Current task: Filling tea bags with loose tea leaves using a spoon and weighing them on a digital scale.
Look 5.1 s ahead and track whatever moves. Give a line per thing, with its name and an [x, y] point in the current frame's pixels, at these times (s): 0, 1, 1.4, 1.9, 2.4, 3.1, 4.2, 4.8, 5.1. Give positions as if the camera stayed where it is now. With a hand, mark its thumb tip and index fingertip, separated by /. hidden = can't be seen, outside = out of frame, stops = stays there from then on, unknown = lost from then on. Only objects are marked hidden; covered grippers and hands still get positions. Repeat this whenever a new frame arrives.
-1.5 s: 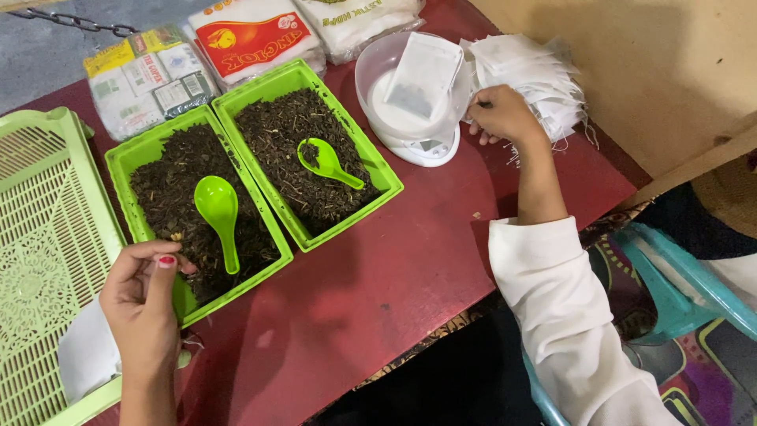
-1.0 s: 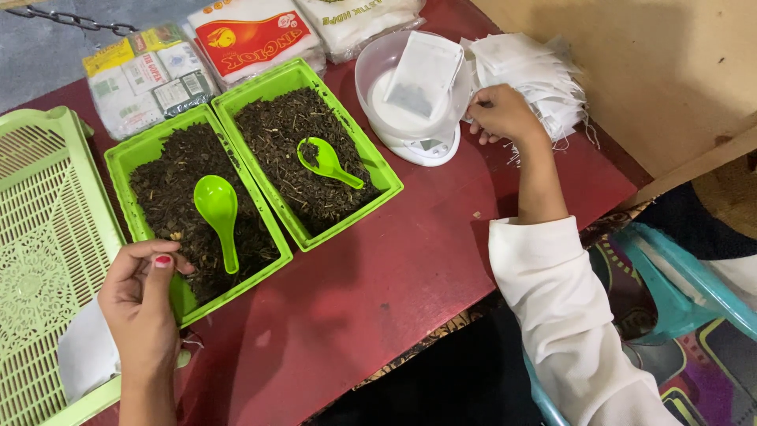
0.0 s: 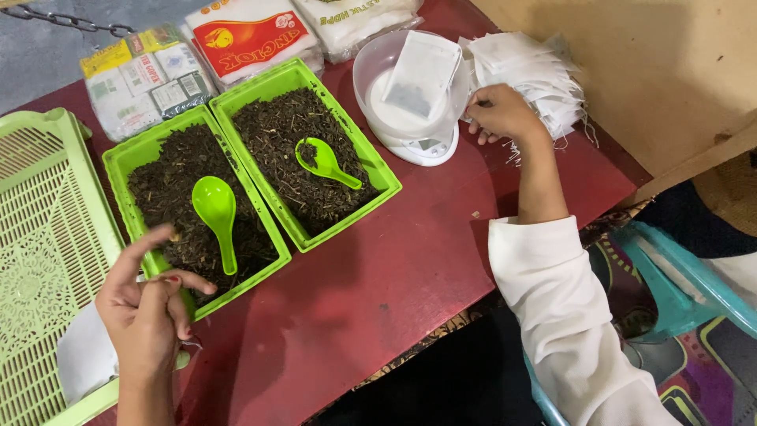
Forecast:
white drawstring tea bag: [421, 75] [422, 73] [427, 66] [382, 116] [317, 133] [372, 88] [415, 66] stops
left hand: [170, 283]/[172, 231] [176, 268]/[189, 256] [180, 270]/[195, 255] [191, 263]/[183, 237] [335, 155]/[328, 140] [343, 158]/[316, 122] [333, 163]/[332, 138] [335, 160]/[341, 145] [335, 161]/[342, 148]
right hand: [471, 112]/[467, 119] [441, 51]/[460, 39] [457, 38]/[460, 39] [421, 93]/[420, 84] [462, 99]/[460, 80] [391, 86]/[408, 92] [459, 50]/[461, 41] [553, 50]/[547, 64] [551, 50]/[546, 64]

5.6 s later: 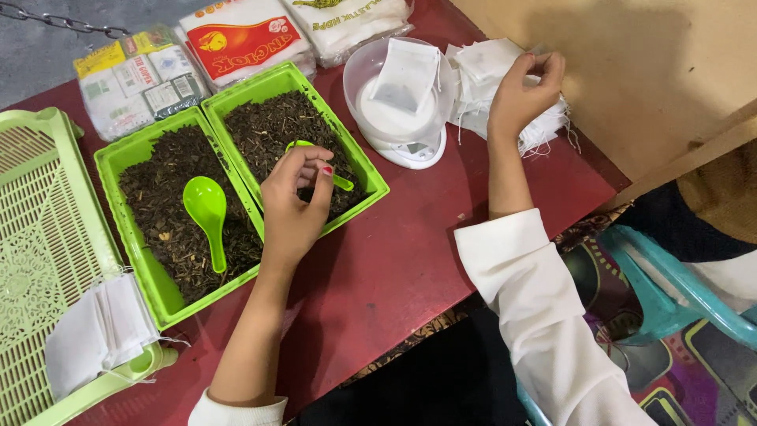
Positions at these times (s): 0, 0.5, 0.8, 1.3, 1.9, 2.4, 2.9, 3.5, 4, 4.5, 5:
white drawstring tea bag: [405, 76] [405, 76] [405, 76] [405, 76] [405, 76] [405, 76] [405, 76] [396, 82] [322, 58] [118, 137] [151, 172]
left hand: [324, 167]/[332, 157] [323, 167]/[333, 159] [326, 168]/[333, 158] [328, 168]/[334, 158] [327, 169]/[335, 159] [327, 170]/[335, 159] [328, 169]/[334, 160] [327, 169]/[335, 159] [307, 148]/[251, 104] [150, 188]/[145, 169] [165, 215]/[176, 210]
right hand: [532, 61]/[527, 75] [514, 47]/[502, 55] [462, 59]/[440, 37] [448, 63]/[423, 54] [441, 65]/[423, 60] [437, 64]/[425, 63] [434, 60]/[424, 48] [406, 72]/[408, 58] [333, 38]/[329, 17] [159, 156]/[147, 127] [201, 207]/[192, 185]

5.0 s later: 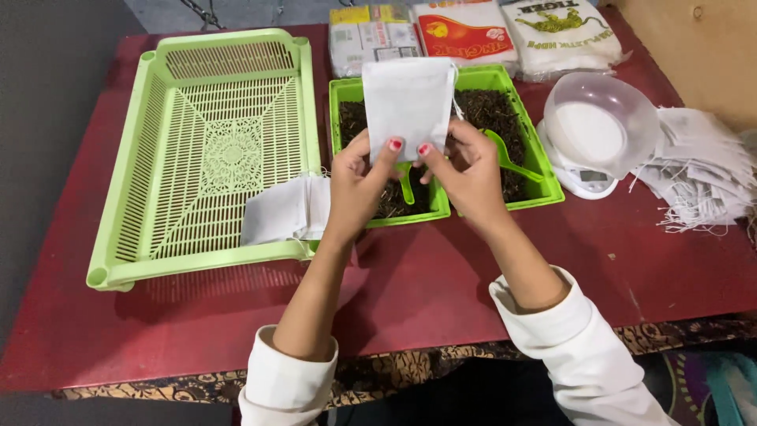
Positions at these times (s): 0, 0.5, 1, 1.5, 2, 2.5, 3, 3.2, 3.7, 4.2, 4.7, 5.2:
white drawstring tea bag: [408, 106] [419, 134] [418, 129] [407, 146] [353, 133] [378, 148] [385, 157] [392, 163] [402, 172] stops
green plastic spoon: [506, 159] [506, 159] [506, 159] [506, 159] [506, 159] [504, 147] [511, 102] [512, 124] [496, 134] [519, 116] [515, 111] [504, 130]
left hand: [402, 143]/[403, 143] [407, 155]/[410, 165] [410, 157]/[409, 158] [397, 155]/[396, 148] [359, 137]/[358, 132] [386, 148]/[375, 150] [392, 172]/[394, 126] [414, 178]/[398, 121] [418, 186]/[416, 132] stops
right hand: [423, 148]/[424, 129] [420, 153]/[425, 132] [435, 141]/[435, 133] [436, 145]/[439, 147] [496, 133]/[498, 119] [520, 159]/[530, 151] [525, 109]/[516, 103] [530, 106]/[525, 108] [503, 116]/[505, 120] [548, 91]/[542, 98] [538, 99]/[529, 103] [513, 111]/[514, 115]

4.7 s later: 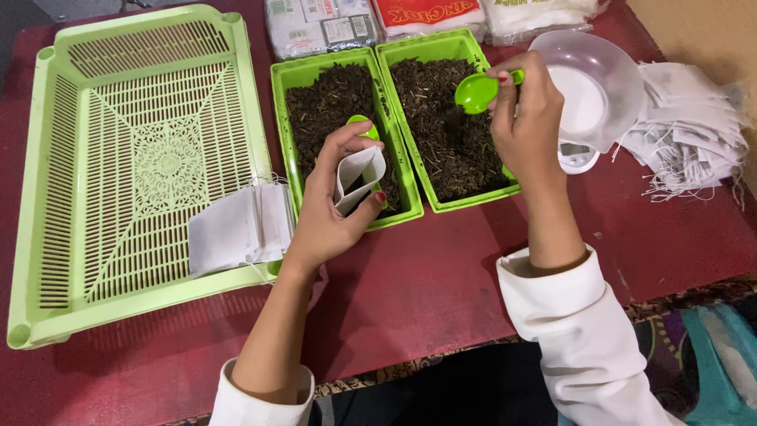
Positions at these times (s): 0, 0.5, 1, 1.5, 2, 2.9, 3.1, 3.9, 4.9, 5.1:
green plastic spoon: [485, 89] [475, 110] [499, 95] [500, 91] [468, 111] [490, 96] [494, 82] [466, 116] [477, 96] [463, 103]
right hand: [510, 72]/[499, 77] [483, 87]/[484, 92] [527, 60]/[522, 70] [535, 56]/[528, 66] [481, 82]/[479, 91] [513, 68]/[509, 75] [516, 69]/[507, 68] [483, 94]/[476, 94] [489, 79]/[486, 83] [480, 93]/[471, 96]

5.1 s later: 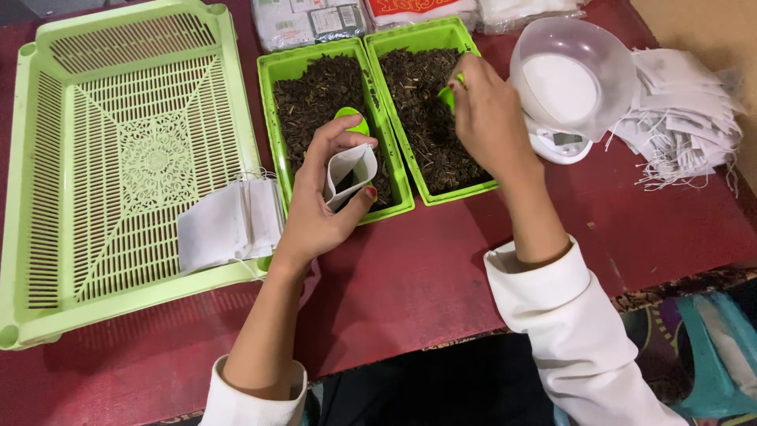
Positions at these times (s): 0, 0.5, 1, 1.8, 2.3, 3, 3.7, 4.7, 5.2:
green plastic spoon: [451, 92] [482, 81] [498, 62] [488, 97] [500, 81] [478, 100] [472, 97] [451, 105] [453, 101]
right hand: [470, 82]/[460, 85] [514, 47]/[507, 58] [503, 72]/[498, 69] [502, 45]/[507, 67] [539, 37]/[537, 59] [495, 64]/[490, 68] [488, 63]/[475, 69] [464, 73]/[459, 78] [468, 67]/[463, 75]

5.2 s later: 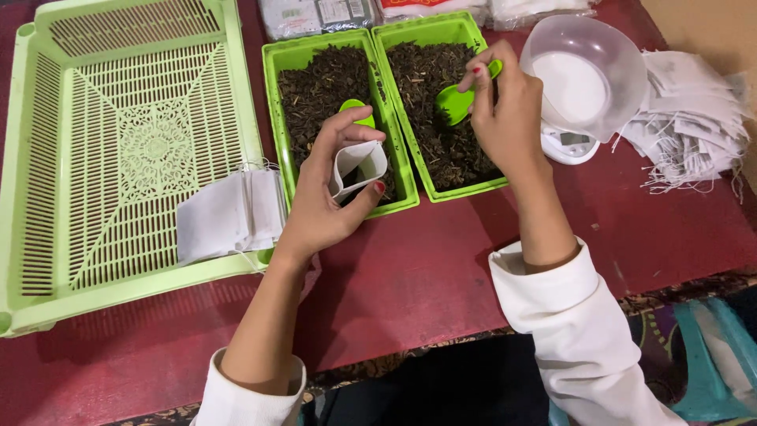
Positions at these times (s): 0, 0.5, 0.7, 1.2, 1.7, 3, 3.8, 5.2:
green plastic spoon: [464, 96] [482, 82] [474, 87] [454, 104] [467, 81] [477, 98] [498, 86] [391, 150]
left hand: [381, 178]/[369, 114] [379, 180]/[369, 114] [381, 180]/[369, 114] [381, 179]/[370, 114] [383, 178]/[367, 114] [383, 179]/[367, 114] [384, 178]/[368, 115] [375, 175]/[340, 90]
right hand: [480, 61]/[475, 69] [512, 45]/[502, 55] [502, 51]/[493, 61] [471, 67]/[464, 71] [480, 71]/[470, 72] [502, 59]/[490, 67] [529, 43]/[519, 51] [419, 192]/[407, 185]

